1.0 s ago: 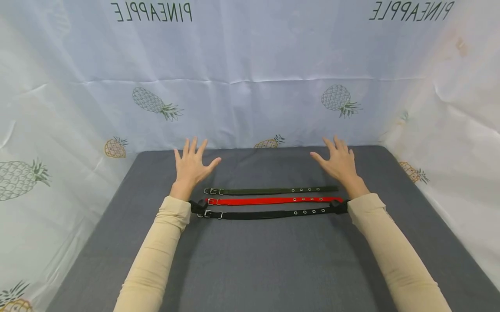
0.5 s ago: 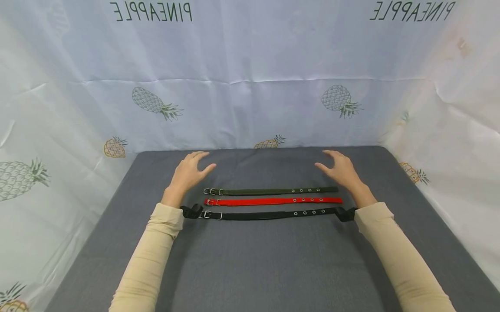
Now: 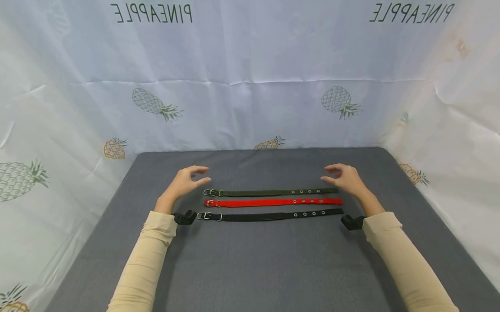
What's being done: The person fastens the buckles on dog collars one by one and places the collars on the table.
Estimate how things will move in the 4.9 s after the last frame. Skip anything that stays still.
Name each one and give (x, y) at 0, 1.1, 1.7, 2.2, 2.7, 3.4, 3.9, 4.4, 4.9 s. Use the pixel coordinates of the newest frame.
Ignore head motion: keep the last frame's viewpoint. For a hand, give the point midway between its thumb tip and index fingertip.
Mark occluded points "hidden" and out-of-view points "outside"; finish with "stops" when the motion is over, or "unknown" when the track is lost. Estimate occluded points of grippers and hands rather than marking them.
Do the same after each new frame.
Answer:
olive green dog collar: (270, 192) (270, 192) (270, 193) (270, 192) (269, 187) (268, 182) (268, 178) stops
left hand: (207, 176) (211, 192) (212, 194) (210, 195) (208, 189) (204, 182) (203, 181) (203, 179) (209, 176)
right hand: (326, 175) (333, 189) (330, 193) (331, 192) (331, 188) (333, 179) (334, 177) (334, 174) (327, 169)

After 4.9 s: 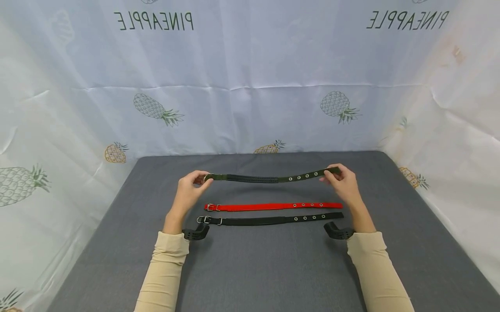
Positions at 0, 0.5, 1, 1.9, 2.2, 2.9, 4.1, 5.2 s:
olive green dog collar: (269, 180) (269, 184) (269, 190) (270, 197) (270, 201) (268, 213) stops
left hand: (210, 180) (217, 178) (225, 177) (244, 180) (248, 182) (252, 186) (257, 188) (262, 192)
right hand: (326, 172) (319, 170) (310, 169) (291, 174) (287, 177) (279, 182) (272, 190) (269, 191)

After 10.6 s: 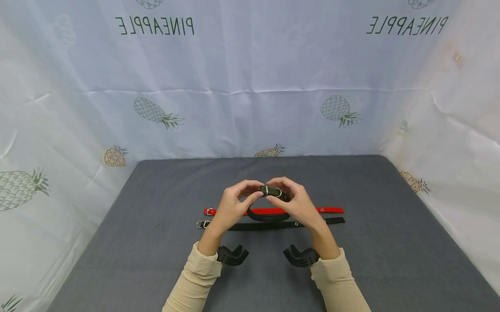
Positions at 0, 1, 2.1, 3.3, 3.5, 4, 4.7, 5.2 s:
left hand: (263, 193) (263, 196) (255, 188) (243, 180) (244, 180) (248, 181) (264, 190) (264, 193)

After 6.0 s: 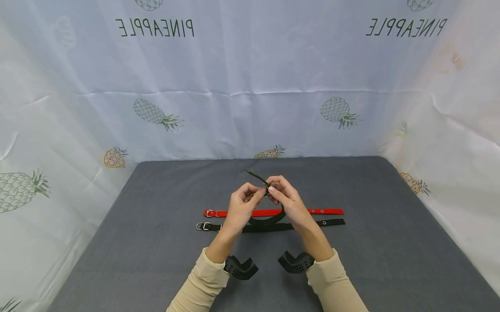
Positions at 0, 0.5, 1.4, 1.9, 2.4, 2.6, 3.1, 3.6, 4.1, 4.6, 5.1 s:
olive green dog collar: (266, 222) (266, 220) (268, 220) (268, 219) (269, 216) (269, 215) (268, 214) (267, 212) (266, 210) (266, 207) (266, 205)
right hand: (267, 188) (268, 190) (270, 189) (273, 188) (280, 184) (281, 183) (282, 183) (278, 187) (280, 192) (281, 194) (282, 196)

